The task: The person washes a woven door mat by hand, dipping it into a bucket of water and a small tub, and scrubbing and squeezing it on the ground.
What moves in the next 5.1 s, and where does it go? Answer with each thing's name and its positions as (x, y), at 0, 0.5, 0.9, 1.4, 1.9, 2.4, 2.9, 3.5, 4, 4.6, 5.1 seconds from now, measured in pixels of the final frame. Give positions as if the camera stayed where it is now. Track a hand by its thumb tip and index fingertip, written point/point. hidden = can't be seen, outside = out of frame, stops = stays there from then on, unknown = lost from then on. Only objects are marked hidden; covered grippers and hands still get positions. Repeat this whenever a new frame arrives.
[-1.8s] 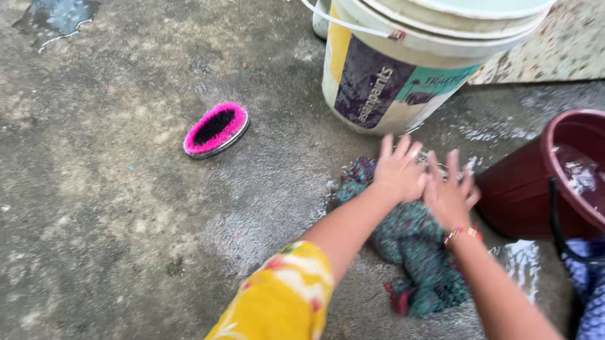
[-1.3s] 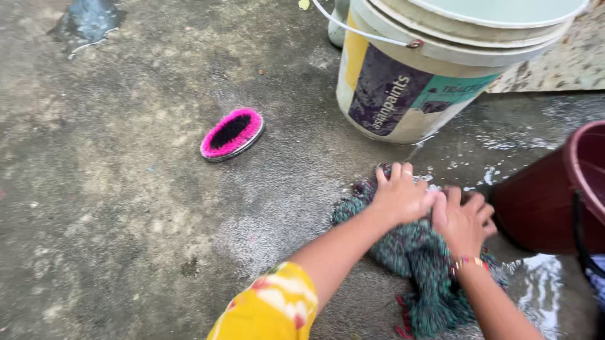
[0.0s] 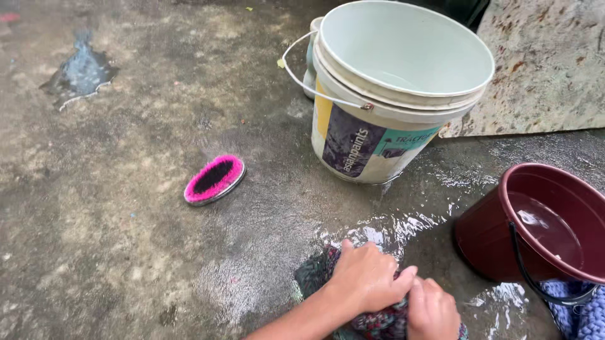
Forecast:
teal multicolored woven door mat: (378, 316) (389, 271) (396, 266) (388, 278) (391, 276) (391, 273) (395, 280) (390, 277) (377, 274) stops
left hand: (415, 269)/(388, 274) (463, 247)/(445, 219) (426, 273)/(425, 228) (419, 276)/(416, 234) (422, 275)/(422, 231) (423, 274)/(423, 231) (415, 253)/(414, 236) (394, 191)/(388, 185) (421, 206)/(412, 215) (406, 214)/(397, 221) (429, 240)/(420, 232)
right hand: (413, 287)/(415, 274) (565, 168)/(552, 175) (555, 190)/(531, 194) (430, 217)/(423, 231) (534, 177)/(518, 174) (479, 189)/(463, 192) (412, 216)/(417, 197) (435, 204)/(426, 196) (428, 207)/(425, 212) (421, 221)/(413, 222) (446, 238)/(424, 234)

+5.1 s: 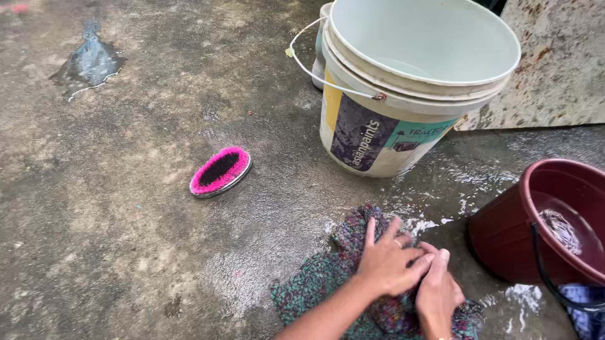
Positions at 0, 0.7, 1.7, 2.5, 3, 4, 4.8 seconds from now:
teal multicolored woven door mat: (378, 293) (380, 286) (376, 317) (378, 294) (389, 298) (375, 299) (384, 304)
left hand: (437, 256)/(427, 246) (431, 236)/(419, 240) (396, 250)/(391, 254) (395, 212)/(389, 226) (411, 232)/(406, 233) (424, 245)/(414, 259) (404, 235)/(387, 245)
right hand: (456, 254)/(432, 248) (439, 226)/(429, 244) (409, 266)/(399, 261) (413, 234)/(408, 237) (432, 260)/(424, 244) (452, 259)/(437, 261) (404, 254)/(416, 236)

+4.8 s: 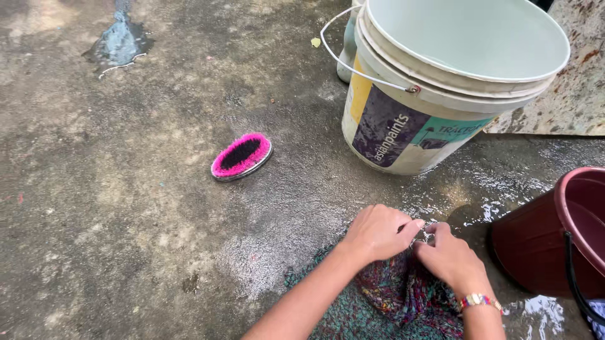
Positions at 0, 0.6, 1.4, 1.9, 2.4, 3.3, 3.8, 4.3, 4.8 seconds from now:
teal multicolored woven door mat: (395, 293) (375, 274) (378, 282) (380, 291) (387, 282) (391, 284) (387, 282) (386, 276) (381, 292)
left hand: (424, 226)/(404, 235) (417, 213)/(411, 234) (410, 222)/(401, 228) (404, 206)/(400, 228) (447, 245)/(436, 252) (419, 205)/(417, 219) (426, 198)/(422, 213) (419, 210)/(409, 224) (429, 220)/(421, 233)
right hand: (419, 246)/(432, 230) (416, 250)/(414, 243) (415, 214)/(409, 232) (428, 219)/(415, 225) (455, 237)/(446, 255) (439, 212)/(432, 234) (444, 205)/(436, 224) (430, 212)/(419, 230) (441, 223)/(429, 240)

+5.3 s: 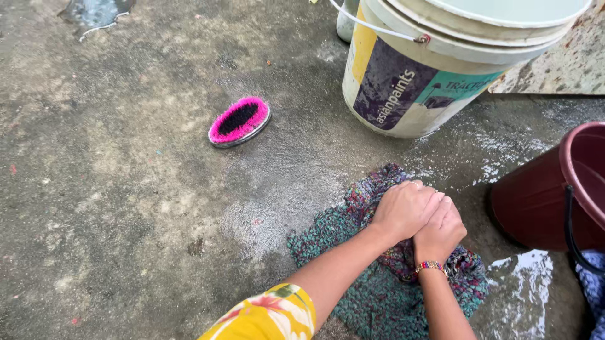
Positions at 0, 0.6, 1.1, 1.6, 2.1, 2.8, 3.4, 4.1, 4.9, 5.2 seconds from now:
teal multicolored woven door mat: (395, 260) (379, 260) (387, 253) (385, 241) (385, 261) (388, 252) (401, 254) (397, 252) (387, 257) (394, 254)
left hand: (439, 198)/(427, 202) (398, 221)/(403, 210) (407, 206)/(406, 200) (403, 180)/(395, 175) (394, 204)/(392, 196) (404, 203)/(399, 192) (417, 214)/(410, 202) (420, 205)/(409, 196) (403, 200)/(391, 199) (414, 175)/(399, 174)
right hand: (445, 199)/(434, 206) (401, 221)/(406, 218) (413, 209)/(409, 201) (402, 186)/(409, 177) (394, 213)/(401, 204) (406, 207)/(411, 199) (417, 211)/(422, 209) (407, 206)/(415, 204) (397, 204)/(404, 200) (409, 181)/(423, 163)

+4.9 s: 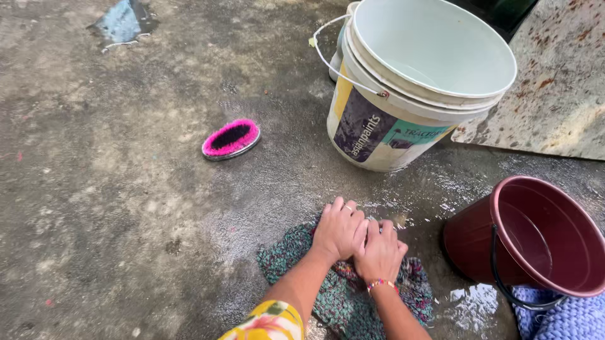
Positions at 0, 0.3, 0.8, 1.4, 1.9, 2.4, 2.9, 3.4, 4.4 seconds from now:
left hand: (366, 225)/(357, 223) (377, 203)/(366, 201) (365, 224)/(359, 221) (363, 247)/(359, 233) (372, 206)/(359, 211) (361, 243)/(362, 231) (369, 217)/(360, 221) (371, 235)/(368, 228) (367, 237)/(363, 229)
right hand: (362, 228)/(370, 226) (374, 209)/(388, 194) (366, 224)/(370, 222) (361, 243)/(369, 231) (372, 208)/(390, 197) (361, 241)/(367, 230) (369, 220)/(371, 220) (368, 233)/(375, 230) (364, 235)/(369, 232)

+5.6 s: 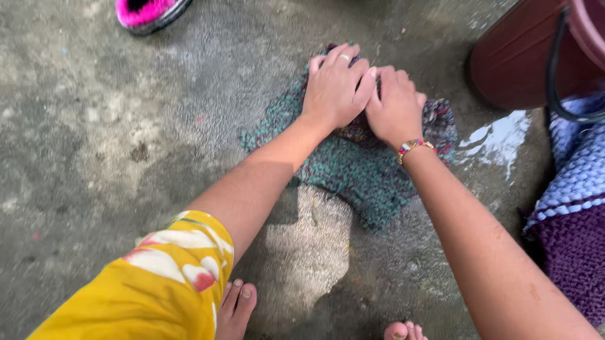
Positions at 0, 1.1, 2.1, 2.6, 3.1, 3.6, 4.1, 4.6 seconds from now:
teal multicolored woven door mat: (354, 146) (345, 153) (346, 132) (335, 161) (344, 153) (344, 143) (342, 173) (355, 146)
left hand: (370, 76)/(362, 70) (368, 100)/(363, 82) (367, 55)/(362, 45) (358, 110)/(346, 101) (356, 113)/(350, 97) (365, 66)/(358, 56) (359, 134)/(352, 127) (377, 86)/(369, 78)
right hand: (368, 85)/(377, 78) (364, 106)/(375, 84) (369, 61)/(381, 28) (365, 113)/(367, 109) (361, 115)/(363, 105) (373, 69)/(389, 46) (366, 133)/(371, 125) (382, 95)/(381, 88)

